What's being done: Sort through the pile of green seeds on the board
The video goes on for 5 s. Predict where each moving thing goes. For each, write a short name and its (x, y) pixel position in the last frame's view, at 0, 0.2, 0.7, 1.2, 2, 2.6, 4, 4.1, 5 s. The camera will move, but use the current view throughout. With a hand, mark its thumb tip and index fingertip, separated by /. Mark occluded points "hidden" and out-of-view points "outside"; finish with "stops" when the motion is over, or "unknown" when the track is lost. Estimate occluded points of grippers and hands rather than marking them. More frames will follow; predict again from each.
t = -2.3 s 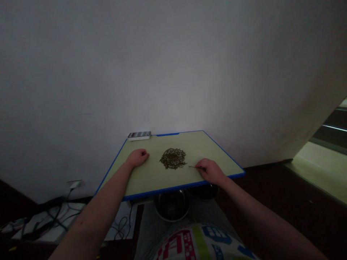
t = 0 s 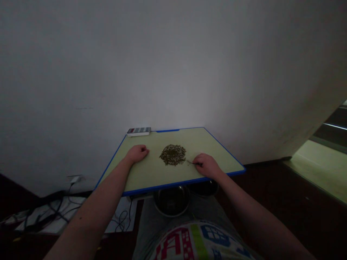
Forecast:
small clear plastic scraper: (190, 162) (189, 162) (190, 160) (195, 153) (189, 157) (191, 159) stops
right hand: (198, 165)/(192, 165) (195, 165)/(190, 164) (195, 163)/(191, 161) (197, 157)/(194, 155) (195, 158)/(191, 157) (197, 159)/(193, 159) stops

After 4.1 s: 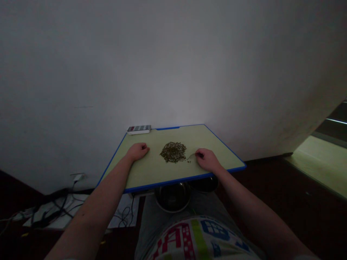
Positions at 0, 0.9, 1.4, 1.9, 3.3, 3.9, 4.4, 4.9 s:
small clear plastic scraper: (192, 157) (191, 157) (192, 156) (190, 157) (195, 150) (190, 152) (189, 153) (190, 155)
right hand: (199, 157)/(195, 157) (199, 158)/(195, 157) (199, 157)/(195, 157) (196, 158)/(192, 158) (198, 153)/(195, 152) (193, 153)/(190, 152) (194, 155)/(190, 154) (196, 156)/(193, 156)

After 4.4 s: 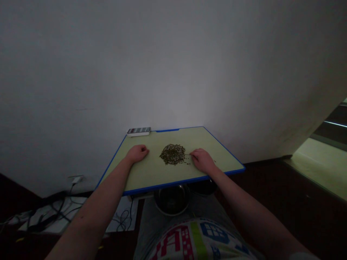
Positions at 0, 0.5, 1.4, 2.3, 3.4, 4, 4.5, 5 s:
small clear plastic scraper: (188, 155) (190, 157) (188, 162) (184, 165) (171, 165) (171, 174) (159, 164) (145, 175)
small batch of green seeds: (187, 163) (187, 163) (185, 165) (180, 167) (171, 171) (170, 181) stops
right hand: (193, 157)/(189, 156) (195, 158)/(192, 158) (193, 163)/(190, 163) (187, 167)/(187, 162) (175, 166)/(170, 160) (177, 175)/(172, 169) (166, 162)/(158, 161) (149, 168)/(140, 172)

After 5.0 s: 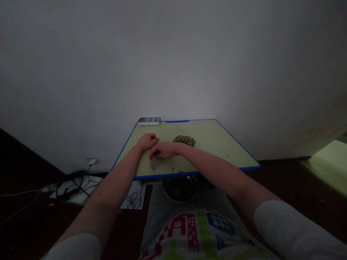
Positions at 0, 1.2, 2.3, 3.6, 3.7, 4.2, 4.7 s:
small clear plastic scraper: (155, 162) (180, 166) (168, 168) (204, 151) (203, 150) (200, 150) (199, 149)
right hand: (158, 157)/(150, 160) (187, 163)/(178, 160) (173, 163)/(164, 164) (209, 154)/(207, 150) (208, 152)/(206, 148) (206, 151)/(202, 147) (205, 151)/(201, 146)

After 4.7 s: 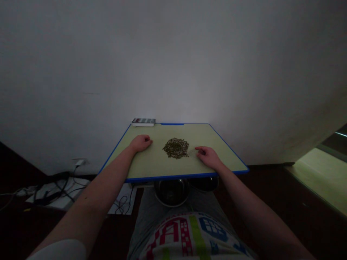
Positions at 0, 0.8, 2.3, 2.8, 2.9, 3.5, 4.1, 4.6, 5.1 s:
small clear plastic scraper: (192, 152) (194, 153) (198, 152) (201, 150) (202, 150) (193, 153) stops
right hand: (198, 154)/(195, 149) (201, 155)/(197, 150) (203, 154)/(200, 149) (204, 152)/(203, 147) (205, 151)/(203, 146) (199, 154)/(196, 149) stops

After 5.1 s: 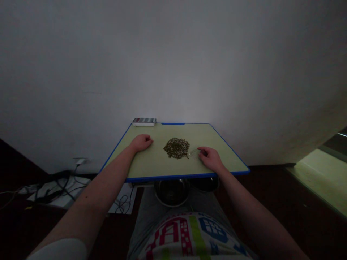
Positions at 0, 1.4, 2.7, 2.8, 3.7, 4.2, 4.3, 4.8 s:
small clear plastic scraper: (195, 153) (194, 153) (192, 153) (192, 153) (191, 153) (188, 154) (187, 154) (184, 155)
right hand: (200, 154)/(197, 149) (199, 153)/(196, 148) (198, 155)/(194, 150) (198, 155)/(194, 150) (196, 155)/(191, 150) (192, 155)/(189, 149) (192, 155)/(188, 150) (190, 155)/(186, 150)

